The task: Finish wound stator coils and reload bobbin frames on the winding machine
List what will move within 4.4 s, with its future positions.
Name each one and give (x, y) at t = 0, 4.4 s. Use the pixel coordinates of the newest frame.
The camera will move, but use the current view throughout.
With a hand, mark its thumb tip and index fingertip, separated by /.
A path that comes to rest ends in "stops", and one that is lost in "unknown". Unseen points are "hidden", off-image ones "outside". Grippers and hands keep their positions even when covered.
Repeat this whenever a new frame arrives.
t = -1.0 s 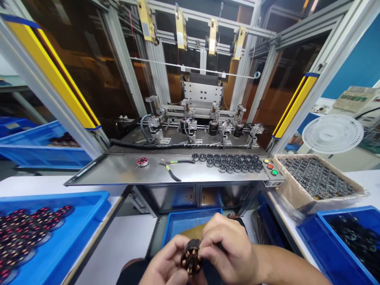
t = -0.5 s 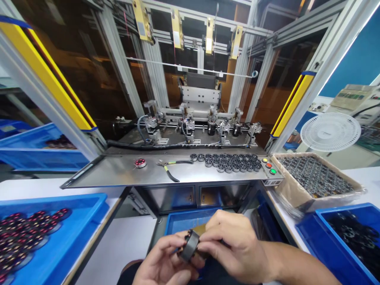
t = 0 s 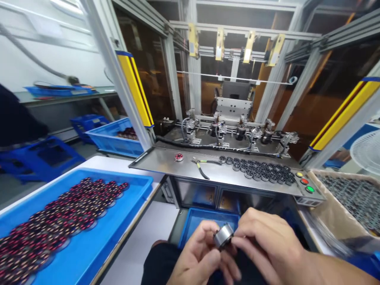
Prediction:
copper-wound stator: (224, 236) (174, 233)
left hand: (215, 258)/(222, 242) (164, 236)/(165, 228)
right hand: (239, 238)/(238, 247) (202, 169)/(203, 164)

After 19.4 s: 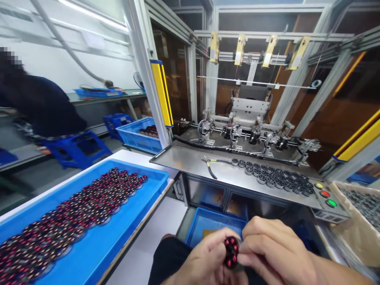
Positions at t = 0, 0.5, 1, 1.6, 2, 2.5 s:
red-wound stator: (232, 251) (228, 238) (227, 241) (236, 239) (231, 225) (228, 220)
left hand: (223, 240)/(240, 252) (215, 221)/(233, 254) (199, 218)/(220, 214) (211, 216)/(235, 221) (227, 236)/(223, 211) (224, 228)/(220, 216)
right hand: (244, 256)/(242, 259) (240, 237)/(240, 243) (239, 226)/(243, 235) (242, 225)/(242, 233) (246, 215)/(248, 224) (238, 226)/(240, 237)

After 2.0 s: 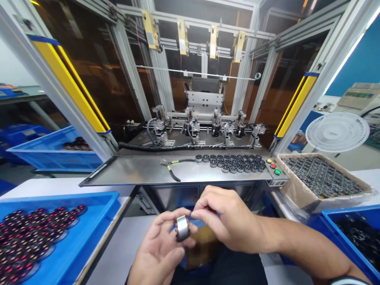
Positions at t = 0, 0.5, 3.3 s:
red-wound stator: (182, 228) (180, 224) (128, 257)
left hand: (180, 241)/(176, 216) (178, 234)/(172, 223) (122, 264)/(120, 253)
right hand: (195, 212)/(198, 220) (186, 228)/(193, 236) (169, 174)/(171, 165)

